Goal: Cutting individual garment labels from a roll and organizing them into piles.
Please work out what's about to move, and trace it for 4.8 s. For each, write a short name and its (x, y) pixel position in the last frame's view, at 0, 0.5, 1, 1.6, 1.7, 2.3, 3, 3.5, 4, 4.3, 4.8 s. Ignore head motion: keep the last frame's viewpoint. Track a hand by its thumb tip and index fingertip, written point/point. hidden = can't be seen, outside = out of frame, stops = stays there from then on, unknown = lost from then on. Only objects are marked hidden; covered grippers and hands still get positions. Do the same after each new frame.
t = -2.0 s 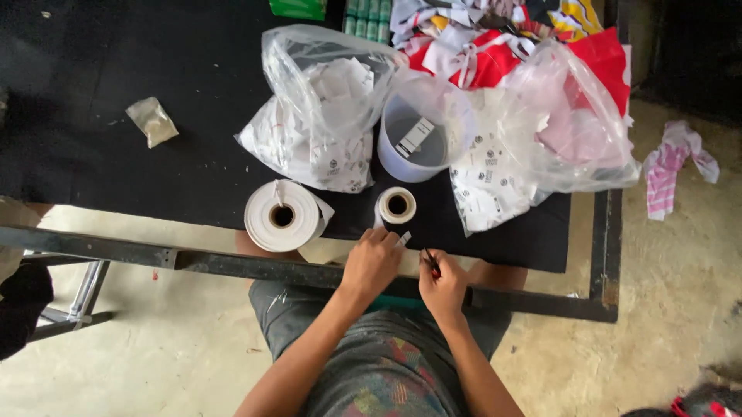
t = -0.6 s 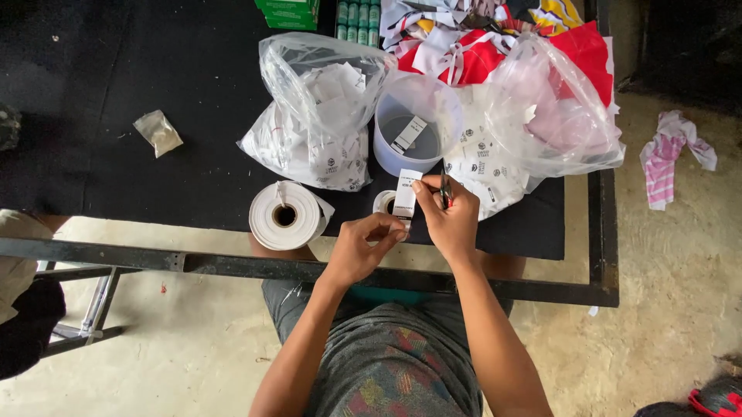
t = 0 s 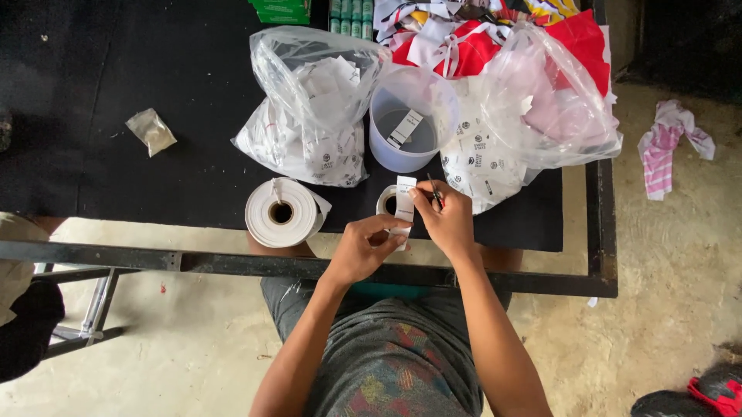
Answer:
small black thread snips: (436, 193) (426, 221) (424, 226) (416, 230) (423, 234) (422, 236) (416, 233) stops
left hand: (404, 238)/(414, 227) (400, 231)/(406, 203) (399, 230)/(402, 220) (400, 230)/(408, 223) (403, 235)/(408, 223) (404, 239)/(412, 220) (399, 241)/(405, 204) (403, 240)/(412, 214) stops
right hand: (411, 190)/(415, 192) (421, 226)/(414, 220) (422, 228)/(416, 225) (418, 234)/(413, 222) (415, 239)/(413, 229) (417, 240)/(407, 227) (418, 236)/(407, 221) (418, 236)/(406, 221) (421, 236)/(407, 226) (420, 236)/(407, 229) (419, 236)/(406, 232)

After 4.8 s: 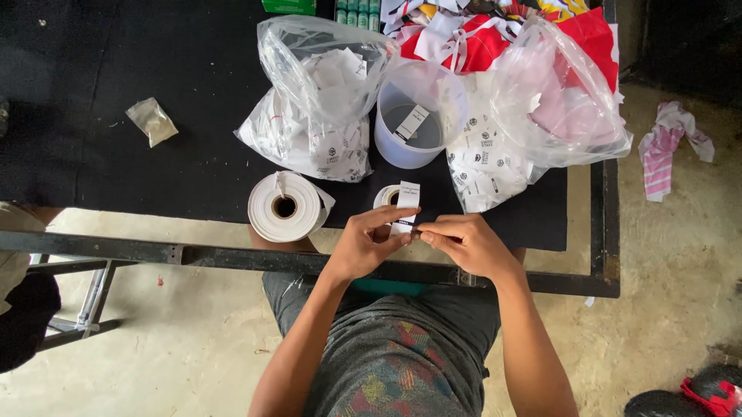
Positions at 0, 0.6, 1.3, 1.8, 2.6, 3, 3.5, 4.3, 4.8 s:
white printed garment label: (408, 202) (408, 200) (396, 216) stops

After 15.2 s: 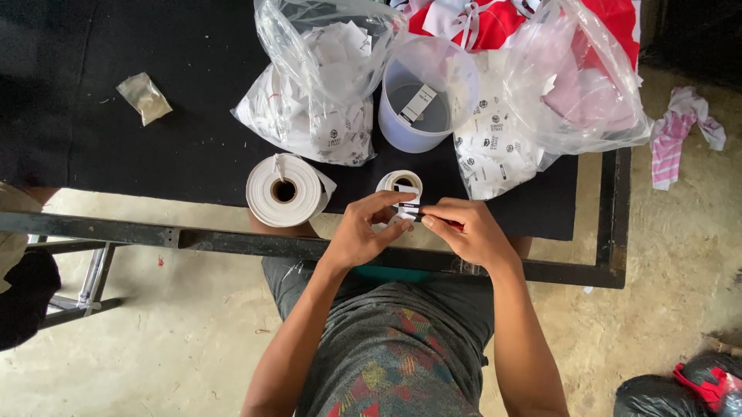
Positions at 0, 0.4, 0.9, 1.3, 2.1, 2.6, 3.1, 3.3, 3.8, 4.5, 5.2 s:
white printed garment label: (408, 198) (411, 197) (412, 197) (408, 194) (410, 198) (413, 197) (413, 196) (412, 197) (411, 196) (411, 197) (398, 212)
left hand: (408, 225)/(416, 196) (410, 226)/(418, 195) (409, 226)/(420, 195) (406, 226)/(415, 192) (408, 222)/(416, 201) (410, 225)/(418, 200) (409, 226)/(418, 201) (410, 227)/(418, 202) (408, 227)/(416, 202) (407, 225)/(415, 201) (405, 218)/(411, 209)
right hand: (427, 215)/(413, 212) (427, 215)/(413, 211) (428, 214)/(414, 209) (427, 218)/(417, 206) (427, 220)/(418, 207) (427, 217)/(414, 209) (427, 215)/(414, 210) (426, 215)/(413, 212) (425, 213)/(411, 210) (422, 214)/(410, 221) (417, 220)/(416, 240)

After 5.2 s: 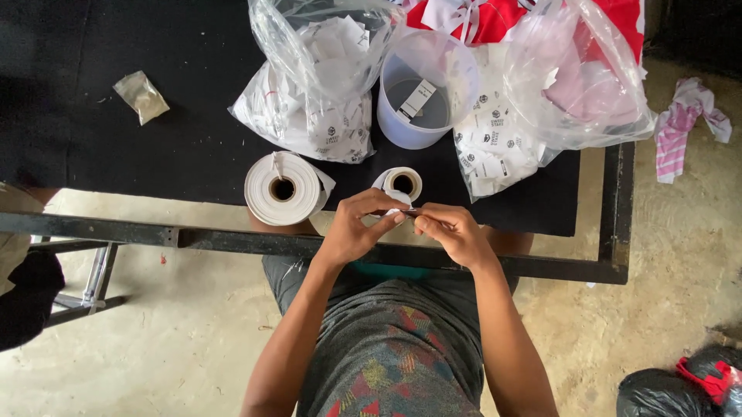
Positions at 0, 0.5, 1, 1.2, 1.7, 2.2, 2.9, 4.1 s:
small black thread snips: (413, 212) (417, 215) (416, 215) (416, 215) (419, 211) (424, 225) (422, 226) (434, 225)
white printed garment label: (397, 210) (404, 214) (404, 214) (404, 214) (405, 202) (401, 169) (434, 69) (432, 116)
left hand: (404, 216)/(410, 207) (409, 220)/(413, 207) (408, 218)/(412, 208) (408, 218)/(412, 207) (412, 215)/(413, 197) (401, 191)/(403, 173) (423, 80)/(434, 74) (380, 221)/(378, 219)
right hand: (416, 217)/(415, 237) (418, 219)/(419, 241) (419, 221)/(418, 240) (419, 221)/(416, 239) (422, 219)/(414, 224) (418, 227)/(416, 218) (411, 228)/(413, 219) (423, 224)/(424, 217)

